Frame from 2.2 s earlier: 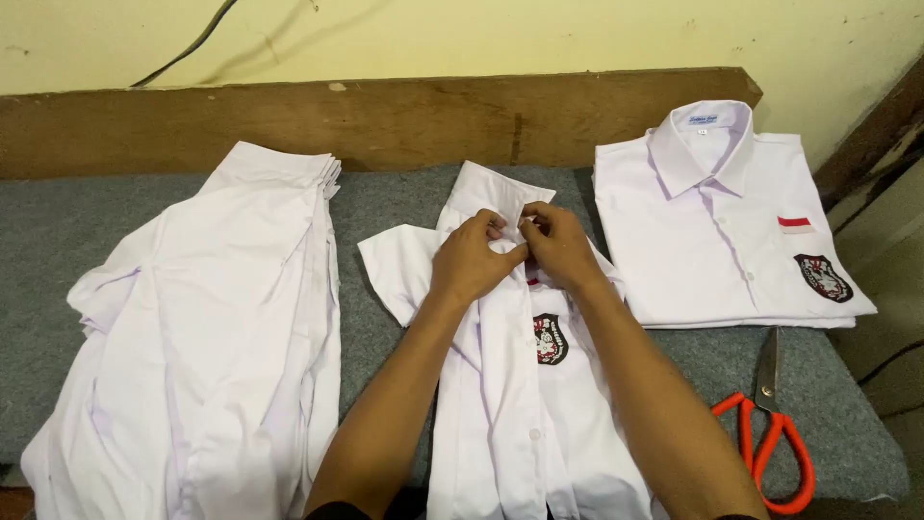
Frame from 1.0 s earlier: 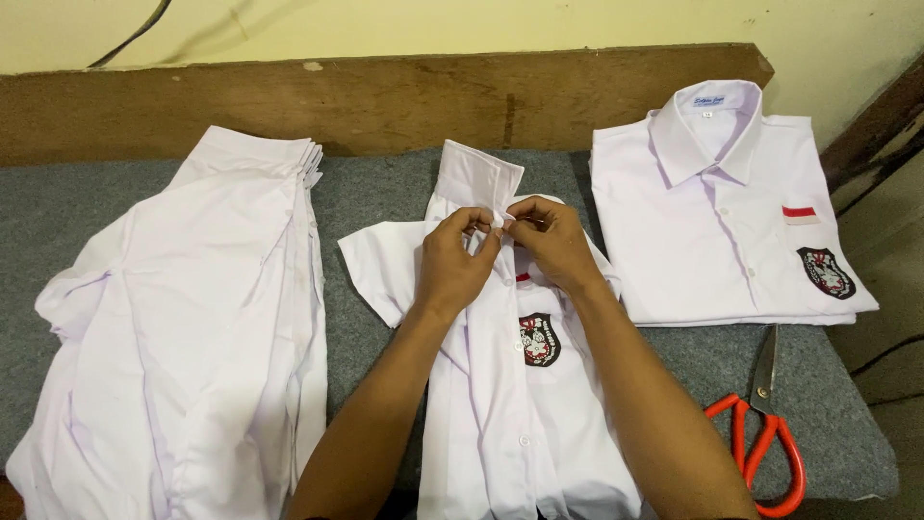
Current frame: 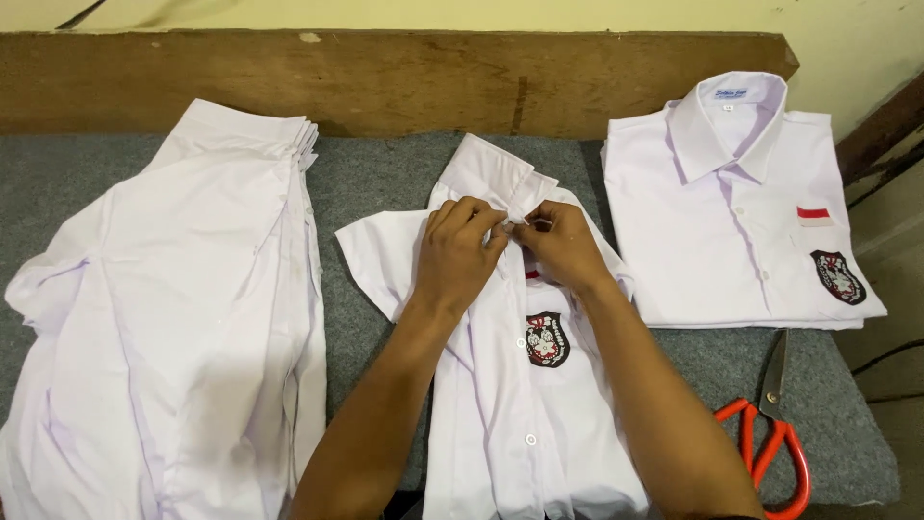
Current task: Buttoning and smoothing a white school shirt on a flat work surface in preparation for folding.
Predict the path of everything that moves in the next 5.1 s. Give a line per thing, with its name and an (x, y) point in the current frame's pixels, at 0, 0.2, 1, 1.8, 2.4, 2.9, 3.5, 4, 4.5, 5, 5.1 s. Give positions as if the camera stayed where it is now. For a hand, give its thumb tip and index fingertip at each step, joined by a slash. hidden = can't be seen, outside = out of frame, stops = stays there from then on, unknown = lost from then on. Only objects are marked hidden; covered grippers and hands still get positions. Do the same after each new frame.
left hand: (494, 225)/(503, 219) (495, 230)/(504, 222) (500, 233)/(506, 227) (504, 236)/(505, 232) (506, 232)/(510, 226) (500, 229)/(503, 226) (515, 230)/(504, 224) (481, 231)/(482, 225) (482, 222)/(485, 219) stops
right hand: (509, 233)/(514, 232) (505, 234)/(508, 232) (509, 234)/(511, 230) (510, 235)/(513, 222) (505, 226)/(501, 213) (511, 232)/(508, 223) (506, 230)/(512, 222) (491, 244)/(485, 229) (492, 235)/(492, 221) stops

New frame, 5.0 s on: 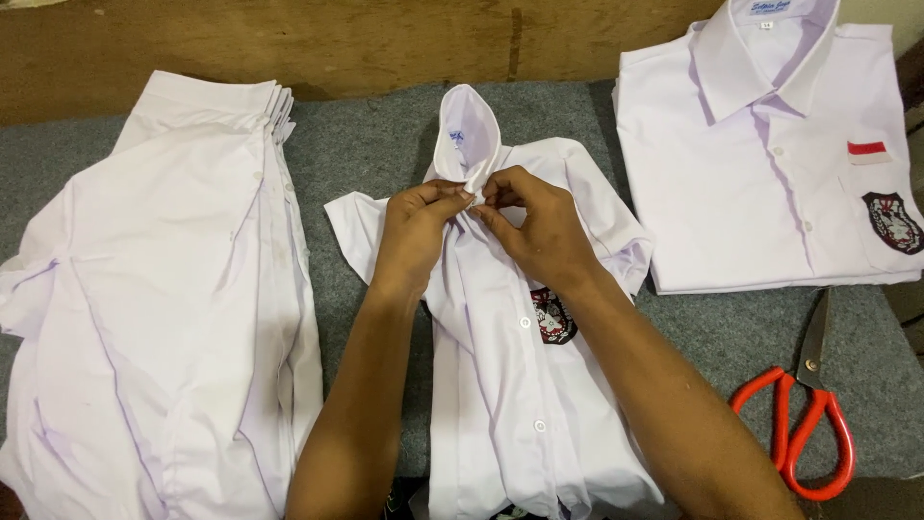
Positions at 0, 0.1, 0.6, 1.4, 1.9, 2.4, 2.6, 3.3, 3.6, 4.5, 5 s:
left hand: (474, 192)/(478, 187) (474, 190)/(480, 187) (476, 190)/(481, 189) (477, 199)/(488, 202) (480, 198)/(490, 205) (476, 196)/(495, 184) (475, 210)/(506, 193) (436, 177)/(388, 130) (428, 202)/(405, 133) (415, 185)/(403, 134) (395, 198)/(418, 176)
right hand: (477, 209)/(484, 194) (482, 209)/(487, 195) (484, 207)/(485, 192) (484, 213)/(490, 198) (496, 206)/(493, 187) (500, 194)/(504, 173) (506, 184)/(513, 174) (496, 202)/(492, 197) (494, 206)/(500, 183) (537, 176)/(558, 213) (532, 209)/(487, 182)

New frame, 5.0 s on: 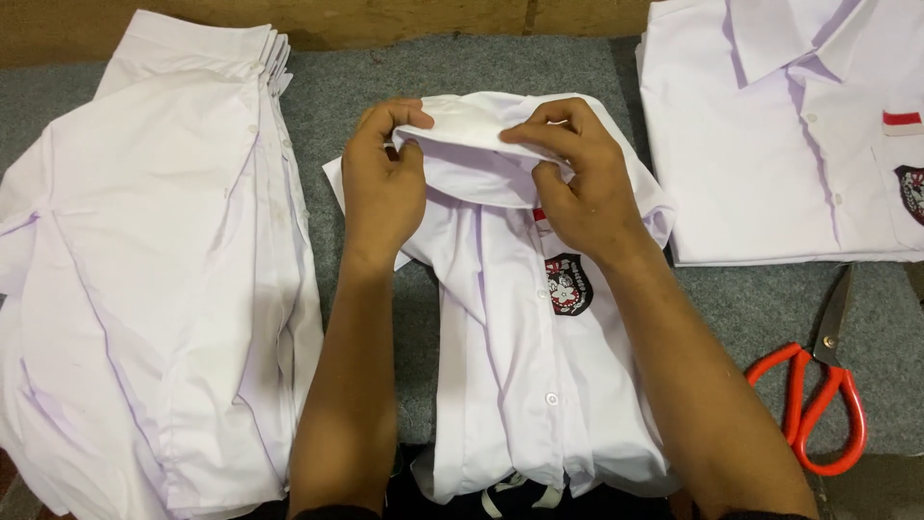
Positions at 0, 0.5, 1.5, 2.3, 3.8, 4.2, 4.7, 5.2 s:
white short-sleeved school shirt with badge: (527, 293) (528, 294) (527, 297) (523, 293) (539, 266) (537, 257) (538, 250) (522, 251)
left hand: (402, 153)/(428, 128) (430, 169)/(445, 151) (429, 122)/(428, 159) (440, 157)/(450, 135) (508, 117)/(505, 58) (496, 74)/outside (501, 44)/outside (450, 30)/outside
right hand: (551, 168)/(504, 136) (522, 173)/(501, 172) (516, 162)/(502, 124) (464, 130)/(471, 150) outside/(574, 33) outside/(586, 19) (511, 101)/(528, 84) (513, 129)/(532, 94)

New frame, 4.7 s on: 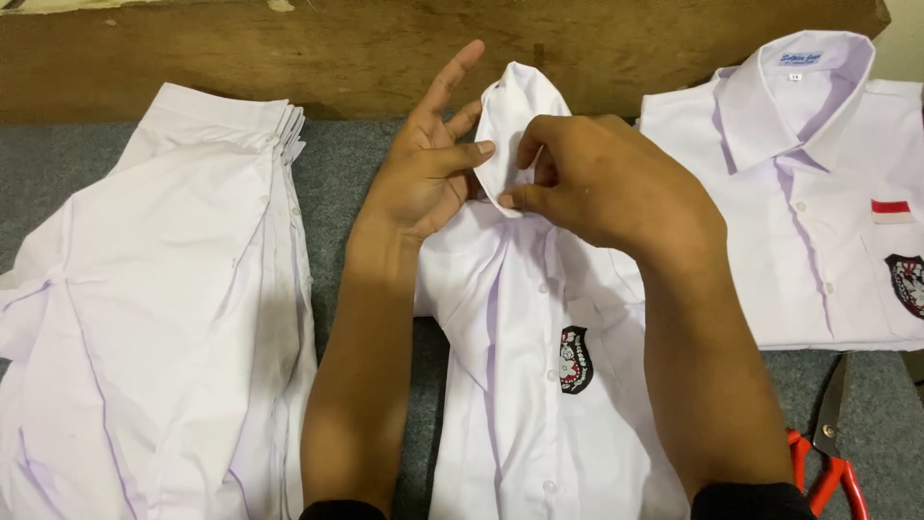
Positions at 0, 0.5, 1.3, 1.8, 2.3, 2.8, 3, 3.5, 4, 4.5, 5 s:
left hand: (500, 148)/(475, 44) (454, 119)/(427, 82) (510, 158)/(437, 13) (498, 132)/(400, 15) (473, 129)/(487, 64) (442, 127)/(448, 126) (429, 106)/(444, 111) (481, 132)/(489, 127) (495, 141)/(492, 125) (510, 140)/(499, 127) (464, 142)/(472, 65)
right hand: (508, 199)/(526, 181) (511, 224)/(529, 190) (530, 209)/(551, 179) (552, 159)/(558, 136) (574, 153)/(568, 120) (602, 176)/(584, 172) (582, 176)/(569, 178) (610, 153)/(591, 146) (619, 142)/(604, 138) (640, 152)/(629, 152) (662, 189)/(615, 185)

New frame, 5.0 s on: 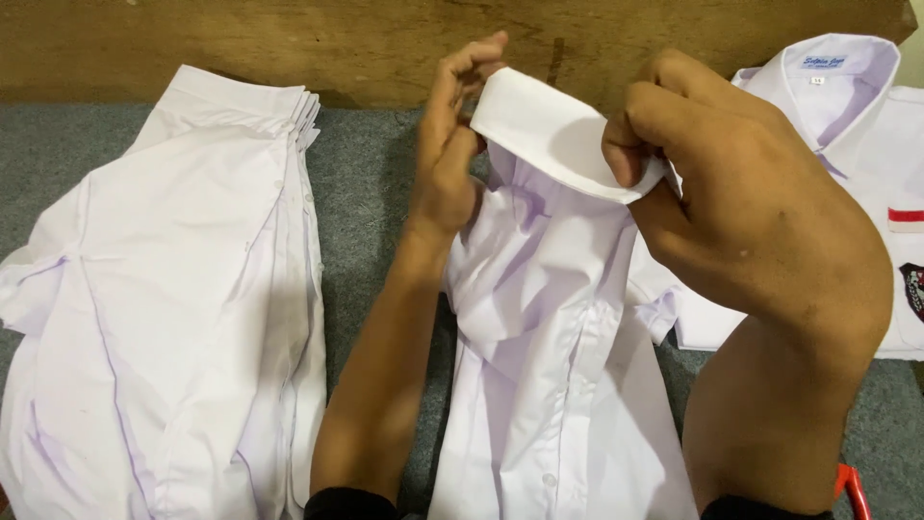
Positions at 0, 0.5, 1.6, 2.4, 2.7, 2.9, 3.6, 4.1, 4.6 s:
white short-sleeved school shirt with badge: (553, 332) (556, 341) (531, 360) (526, 360) (527, 360) (524, 360) (534, 357) stops
left hand: (484, 133)/(495, 55) (535, 131)/(530, 145) (536, 202)/(510, 193) (550, 138)/(468, 179) (533, 134)/(489, 176) (530, 128)/(532, 165) (505, 111)/(472, 169) (505, 188)/(474, 141) (494, 162)/(522, 149)
right hand: (684, 186)/(638, 180) (679, 150)/(640, 88) (559, 236)/(615, 257) (550, 215)/(619, 243) (543, 236)/(630, 251) (537, 245)/(624, 273) (599, 150)/(633, 169) (611, 149)/(629, 159) (588, 167)/(597, 197)

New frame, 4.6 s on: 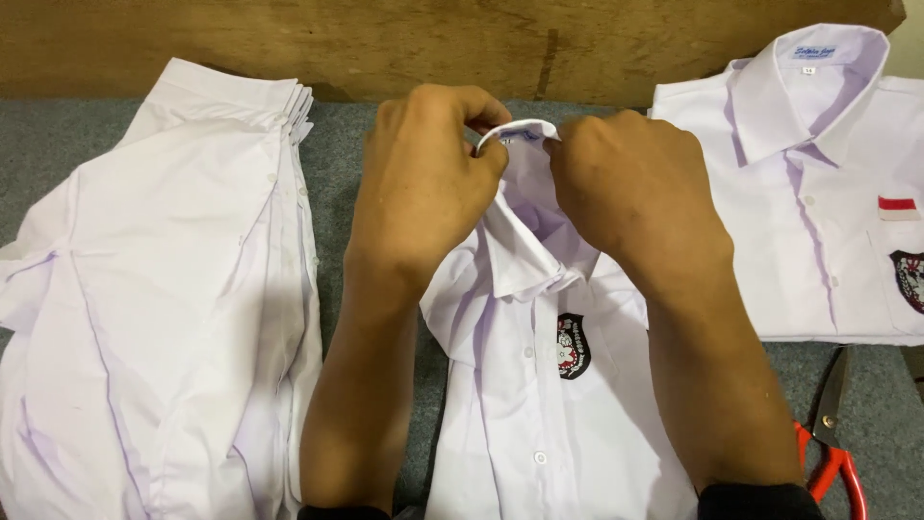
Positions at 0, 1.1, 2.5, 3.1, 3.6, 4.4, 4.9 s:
left hand: (488, 151)/(516, 138) (512, 146)/(483, 179) (516, 152)/(525, 138) (503, 152)/(489, 187) (484, 129)/(468, 158) (556, 146)/(555, 152) (486, 178)/(494, 101)
right hand: (581, 157)/(590, 187) (544, 157)/(591, 187) (575, 187)/(615, 210) (568, 178)/(606, 218) (573, 188)/(630, 228) (584, 191)/(627, 225) (607, 146)/(621, 164)

